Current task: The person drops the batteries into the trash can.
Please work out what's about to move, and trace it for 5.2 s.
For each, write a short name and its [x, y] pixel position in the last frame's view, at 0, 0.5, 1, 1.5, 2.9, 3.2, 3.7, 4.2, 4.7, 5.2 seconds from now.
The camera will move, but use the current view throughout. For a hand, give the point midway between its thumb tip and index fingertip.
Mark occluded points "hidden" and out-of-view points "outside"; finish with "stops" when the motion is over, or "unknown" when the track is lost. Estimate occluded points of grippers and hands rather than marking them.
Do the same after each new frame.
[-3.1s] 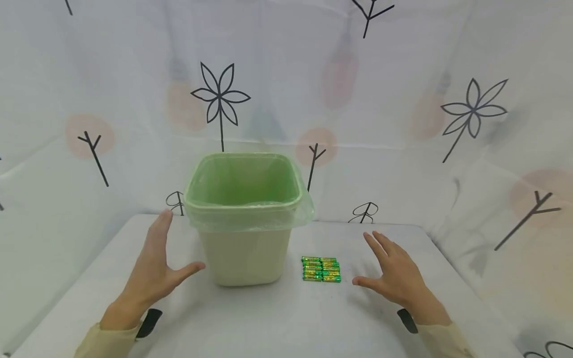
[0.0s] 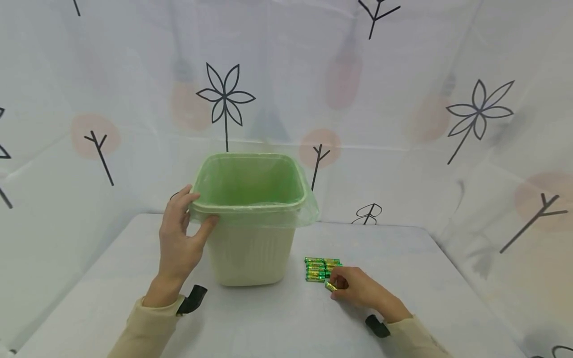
green and gold battery: [330, 286] [341, 249] [329, 188] [286, 176] [255, 184] hidden hidden hidden hidden hidden
right hand: [339, 292] [351, 254] [339, 196] [296, 182] [264, 189] [264, 187] [302, 169] [341, 215] [338, 255] [336, 276]

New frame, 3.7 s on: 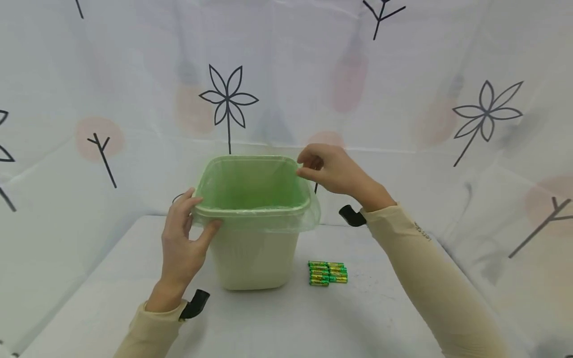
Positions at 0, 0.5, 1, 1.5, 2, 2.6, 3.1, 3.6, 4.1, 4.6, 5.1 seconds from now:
green and gold battery: [338, 279] [338, 279] [338, 279] [338, 279] [339, 280] [338, 296] [338, 288] [337, 218] [306, 181] [272, 183] [261, 191]
right hand: [306, 171] [345, 218] [342, 259] [340, 281] [340, 287] [344, 302] [345, 293] [344, 225] [315, 187] [280, 189] [269, 196]

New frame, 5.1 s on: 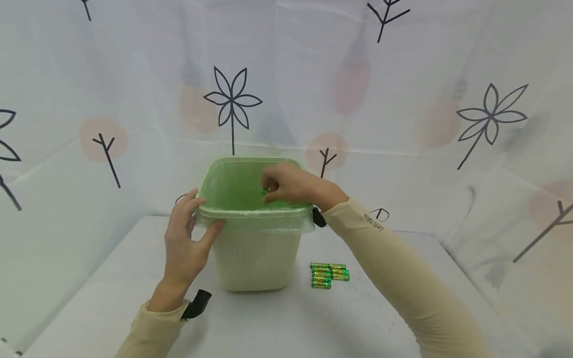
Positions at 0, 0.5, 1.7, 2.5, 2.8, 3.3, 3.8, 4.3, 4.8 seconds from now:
green and gold battery: [340, 277] [340, 277] [340, 277] [340, 277] [340, 277] [340, 277] [342, 278] [338, 289] [337, 290]
right hand: [273, 197] [273, 199] [341, 194] [346, 254] [346, 264] [345, 276] [345, 283] [345, 293] [344, 294]

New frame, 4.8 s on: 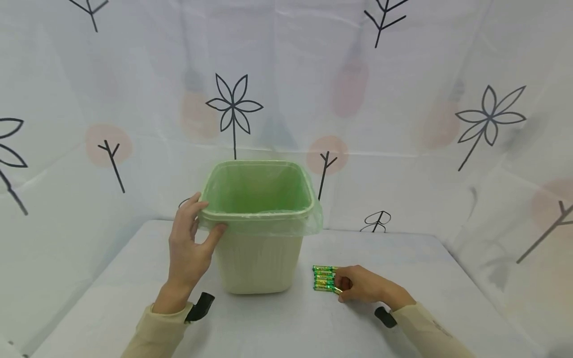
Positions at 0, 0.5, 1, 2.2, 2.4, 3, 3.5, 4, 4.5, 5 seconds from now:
green and gold battery: [338, 291] [339, 278] [342, 229] [275, 183] [270, 186] [267, 190] hidden hidden hidden hidden
right hand: [346, 296] [349, 282] [350, 235] [283, 189] [278, 192] [274, 196] [275, 193] [310, 179] [341, 212] [346, 247]

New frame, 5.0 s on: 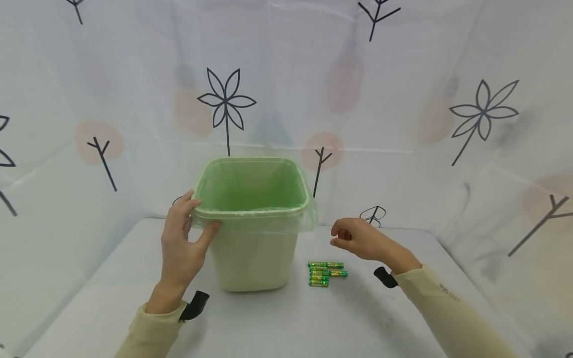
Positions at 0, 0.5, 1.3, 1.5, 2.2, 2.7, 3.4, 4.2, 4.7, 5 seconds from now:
green and gold battery: [338, 273] [338, 273] [338, 273] [339, 274] [334, 278] [335, 278] [341, 239] [316, 181] [280, 178] [269, 181]
right hand: [340, 243] [343, 265] [344, 276] [343, 278] [341, 282] [343, 282] [349, 244] [326, 185] [289, 182] [277, 185]

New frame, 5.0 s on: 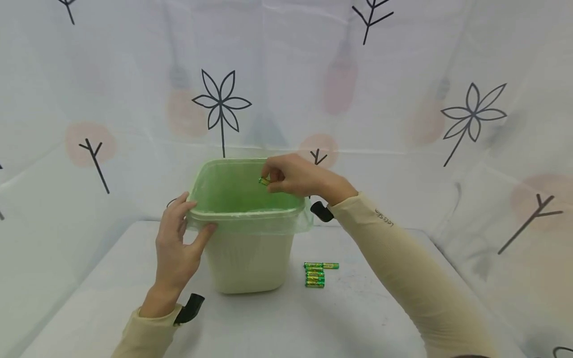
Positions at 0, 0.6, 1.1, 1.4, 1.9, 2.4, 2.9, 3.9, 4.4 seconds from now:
green and gold battery: [265, 182] [255, 192] [255, 192] hidden hidden hidden hidden hidden hidden
right hand: [273, 186] [263, 195] [263, 196] [262, 194] [297, 178] [331, 207] [336, 241] [338, 267] [336, 270]

